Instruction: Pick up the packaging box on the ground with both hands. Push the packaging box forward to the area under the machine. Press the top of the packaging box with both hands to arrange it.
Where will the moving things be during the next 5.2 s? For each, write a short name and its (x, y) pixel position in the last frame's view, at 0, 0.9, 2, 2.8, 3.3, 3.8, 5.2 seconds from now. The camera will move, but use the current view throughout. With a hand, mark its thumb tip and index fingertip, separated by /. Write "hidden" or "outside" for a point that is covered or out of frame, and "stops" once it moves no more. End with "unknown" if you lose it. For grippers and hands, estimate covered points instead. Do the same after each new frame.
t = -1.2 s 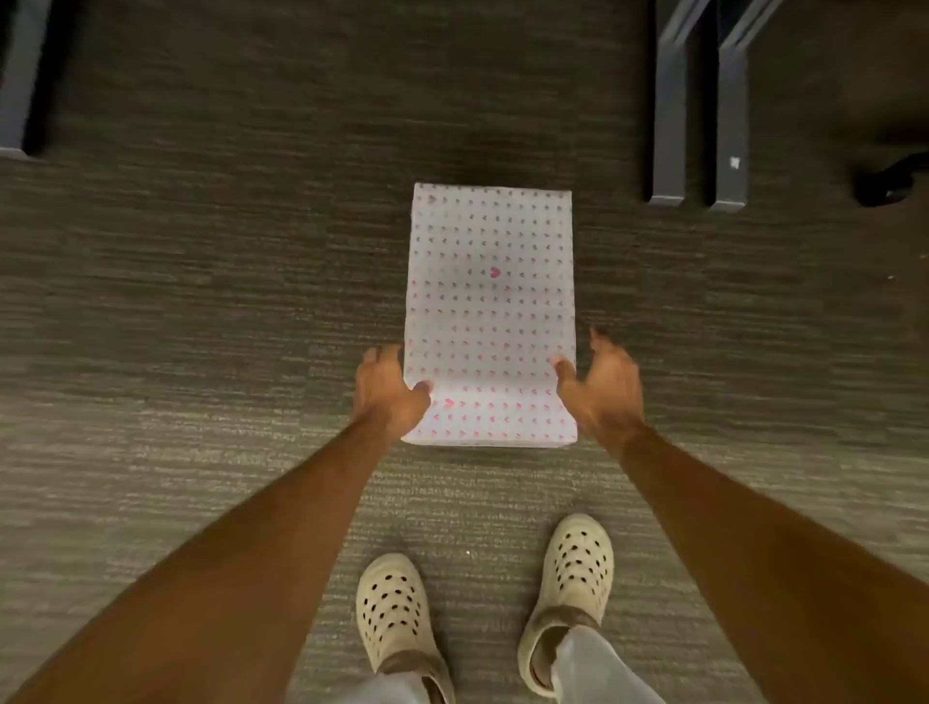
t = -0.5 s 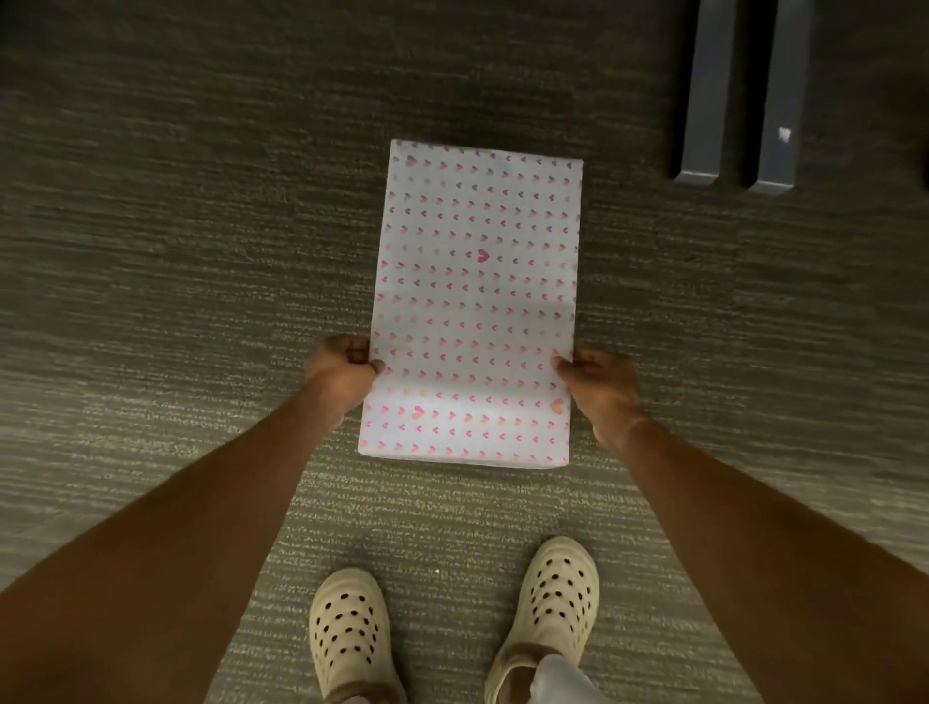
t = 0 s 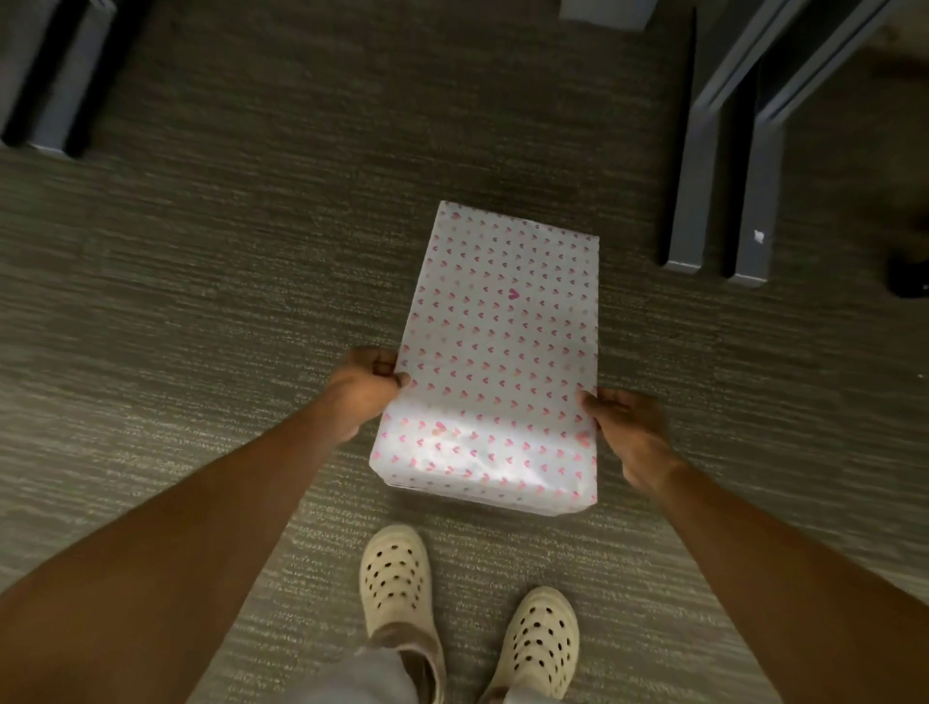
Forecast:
white box with pink heart pattern: (498, 357) (553, 204) (565, 158) (568, 155) (568, 155) (568, 155) (600, 149)
left hand: (408, 374)/(408, 364) (474, 213)/(474, 209) (492, 162)/(492, 162) (563, 143)/(551, 56) (570, 145)/(554, 56) (560, 155)/(536, 70) (528, 137)/(530, 138)
right hand: (576, 393)/(578, 394) (621, 227)/(620, 233) (626, 172)/(630, 179) (596, 141)/(659, 65) (598, 146)/(661, 74) (606, 151)/(666, 85) (655, 153)/(659, 157)

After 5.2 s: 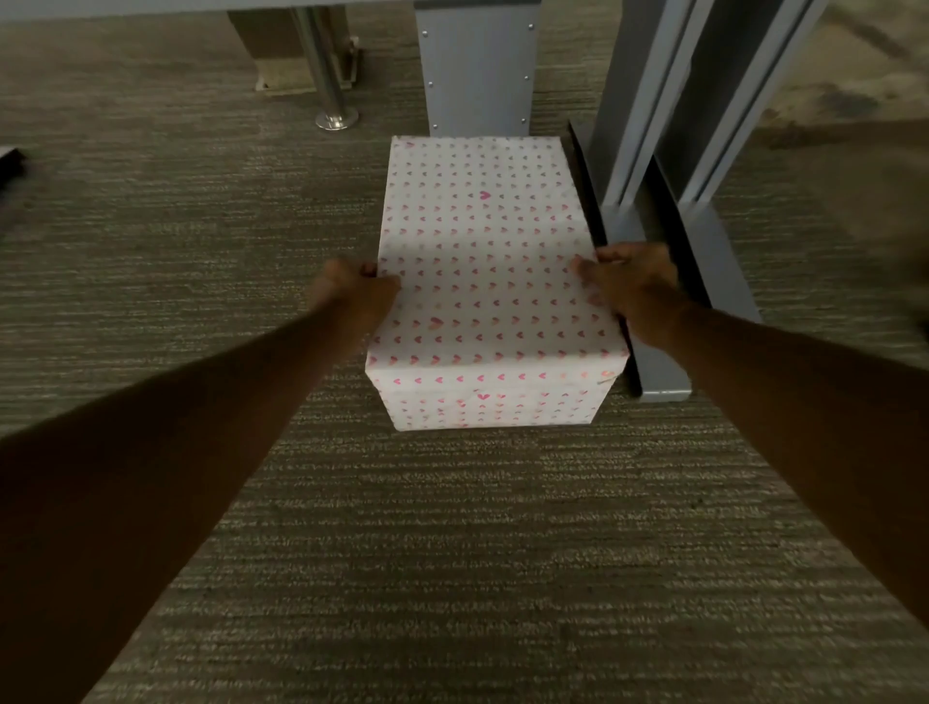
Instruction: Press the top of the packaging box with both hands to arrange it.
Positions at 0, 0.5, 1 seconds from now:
white box with pink heart pattern: (491, 271) (538, 261) (550, 259)
right hand: (572, 262)/(581, 266) (613, 246)/(622, 252) (625, 245)/(633, 247)

